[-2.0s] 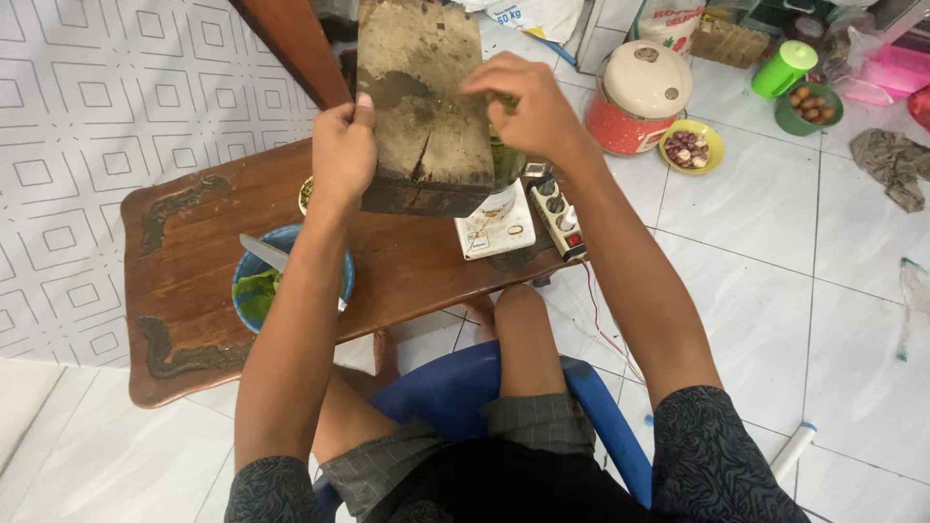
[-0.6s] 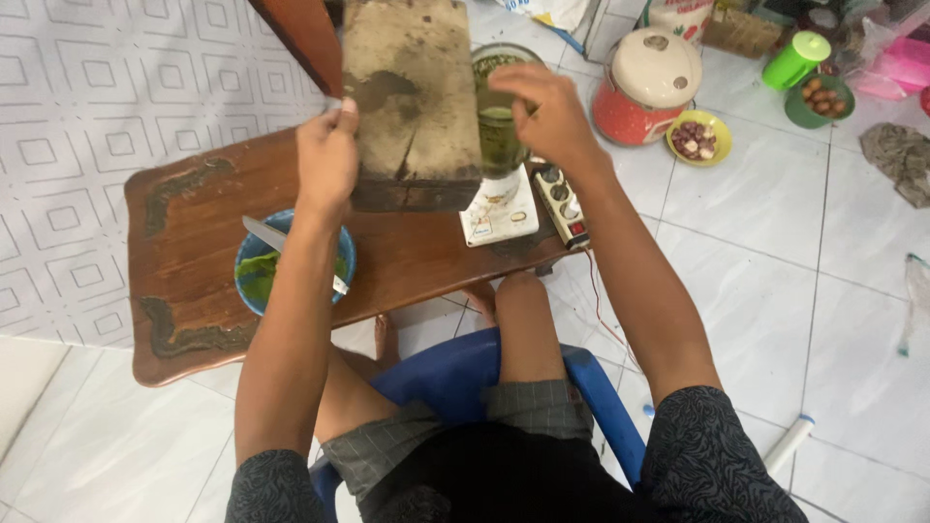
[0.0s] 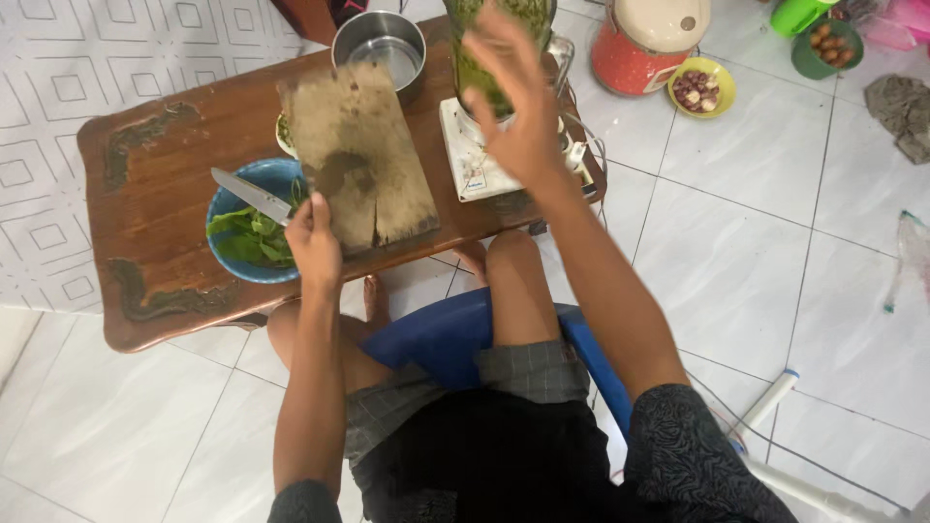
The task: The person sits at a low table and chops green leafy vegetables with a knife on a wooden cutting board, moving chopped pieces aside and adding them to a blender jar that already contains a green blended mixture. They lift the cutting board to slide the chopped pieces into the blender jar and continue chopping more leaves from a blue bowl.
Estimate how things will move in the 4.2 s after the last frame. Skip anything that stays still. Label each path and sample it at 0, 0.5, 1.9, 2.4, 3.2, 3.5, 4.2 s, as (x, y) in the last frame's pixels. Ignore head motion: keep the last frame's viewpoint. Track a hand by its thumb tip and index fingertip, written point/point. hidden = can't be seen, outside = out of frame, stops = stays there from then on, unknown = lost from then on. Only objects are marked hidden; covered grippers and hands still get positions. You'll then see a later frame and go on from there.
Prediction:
wooden cutting board: (363, 157) (380, 185) (379, 174) stops
left hand: (319, 197)/(336, 202) (347, 216)/(359, 222) (346, 210)/(360, 223) (346, 208)/(357, 211) (350, 207)/(364, 221) (347, 207)/(358, 211) (345, 208)/(361, 219)
right hand: (471, 100)/(473, 64) (500, 223)/(487, 209) (499, 209)/(501, 208) (552, 47)/(551, 54) (498, 207)/(493, 200) (497, 222)/(483, 209) (498, 210)/(500, 203)

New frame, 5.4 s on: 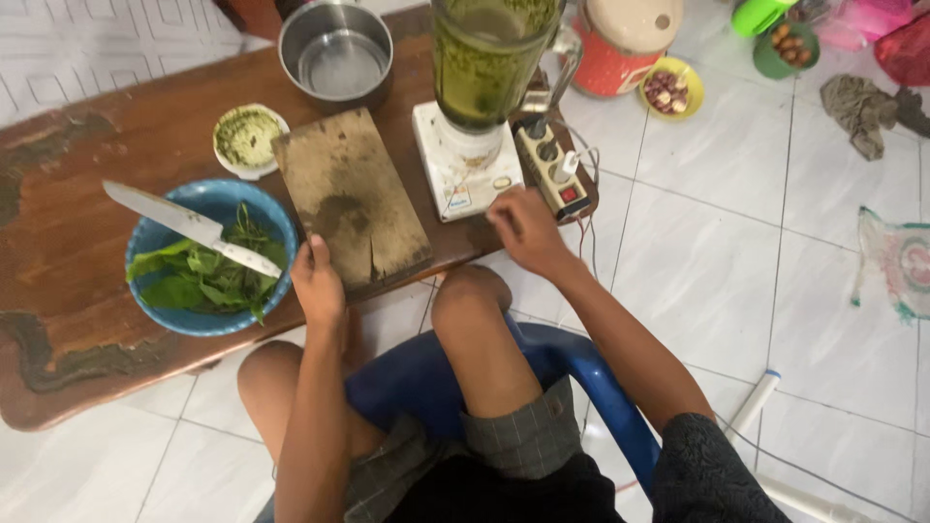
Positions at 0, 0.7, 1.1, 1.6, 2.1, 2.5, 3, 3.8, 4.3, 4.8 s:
white-handled kitchen knife: (196, 227) (196, 227) (196, 227) (196, 227) (196, 227) (196, 227) (196, 227) (222, 161) (369, 151) (376, 138)
left hand: (317, 234)/(332, 249) (329, 236)/(341, 249) (337, 240)/(345, 248) (345, 252)/(326, 260) (335, 247)/(334, 255) (259, 249)/(256, 235) (167, 296)/(192, 292) (227, 245)/(210, 236) (273, 217)/(254, 201) (274, 228)/(270, 222)
right hand: (493, 214)/(496, 209) outside (374, 211)/(373, 199) (375, 214)/(369, 204) (363, 214)/(370, 215) (371, 206)/(367, 204) (309, 255)/(296, 240) (291, 200)/(292, 201) (398, 207)/(405, 220) (397, 200)/(400, 215)

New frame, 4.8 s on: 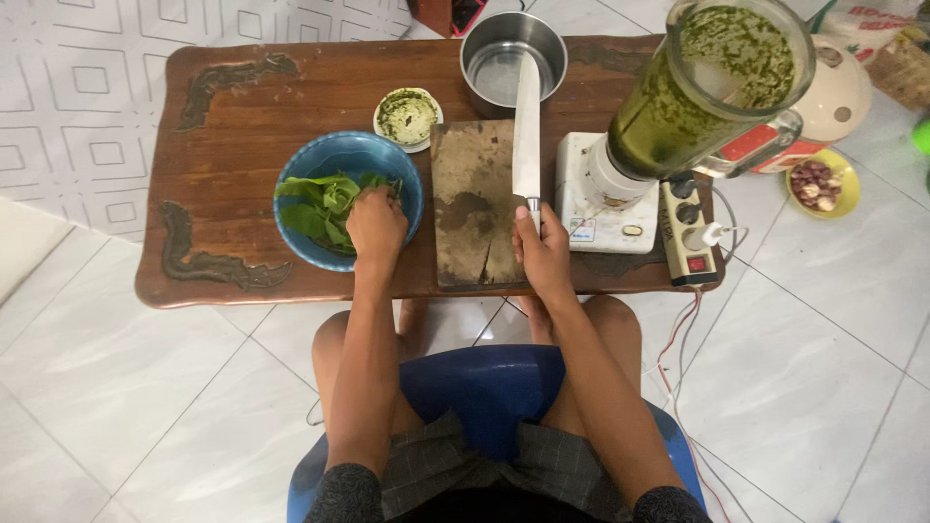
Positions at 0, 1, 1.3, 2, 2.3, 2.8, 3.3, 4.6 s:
white-handled kitchen knife: (527, 148) (518, 144) (518, 150) (518, 172) (512, 187) (505, 189) stops
small green vegetable stem: hidden (364, 165) (386, 173) (488, 210) stops
left hand: (394, 199)/(392, 193) (368, 182)/(369, 173) (388, 182)/(391, 182) (479, 219)/(487, 208) (483, 221)/(488, 213) (489, 220)/(490, 214) stops
right hand: (521, 210)/(517, 224) (513, 209)/(516, 225) (512, 211)/(517, 226) (522, 224)/(528, 191) (516, 232)/(521, 189) (510, 233)/(514, 189) stops

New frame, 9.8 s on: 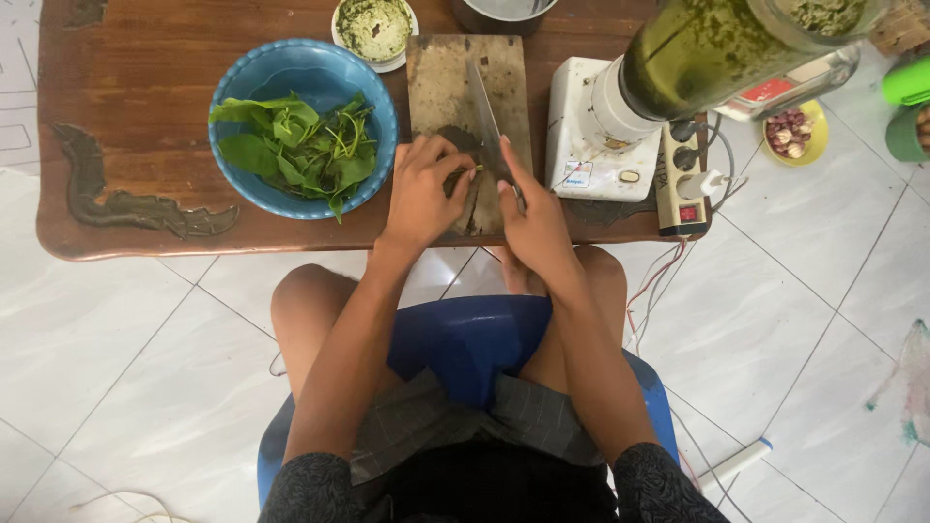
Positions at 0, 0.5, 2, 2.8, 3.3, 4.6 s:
white-handled kitchen knife: (491, 128) (486, 153) (485, 144) (490, 151) (488, 132) (489, 145)
right hand: (499, 184)/(502, 131) (497, 208)/(497, 158) (492, 206)/(492, 153) (503, 203)/(503, 152) (493, 191)/(495, 140) (503, 201)/(505, 151)

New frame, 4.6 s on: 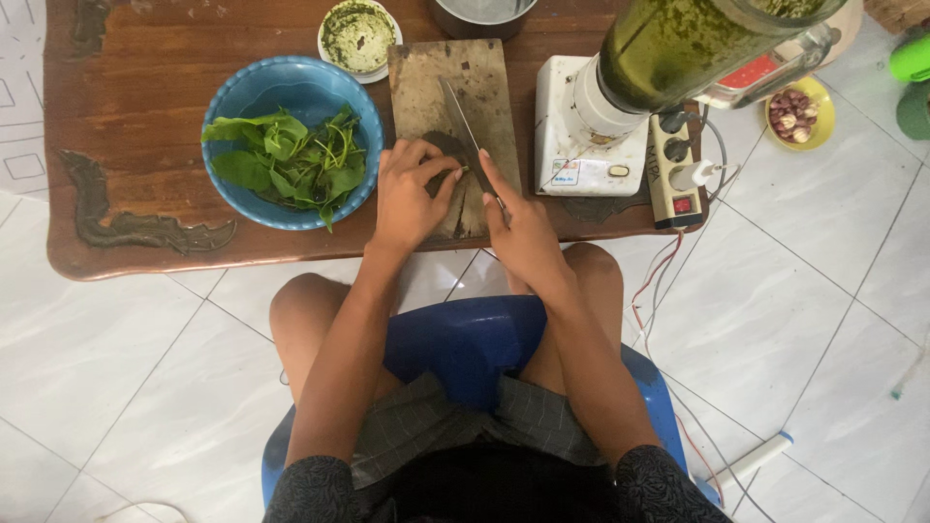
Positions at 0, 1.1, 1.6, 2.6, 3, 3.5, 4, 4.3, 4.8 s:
right hand: (487, 200)/(485, 150) (481, 192)/(479, 140) (482, 206)/(479, 156) (485, 205)/(480, 156) (473, 209)/(462, 160) (484, 201)/(481, 152) (476, 206)/(466, 157) (483, 188)/(484, 137) (481, 214)/(476, 164)

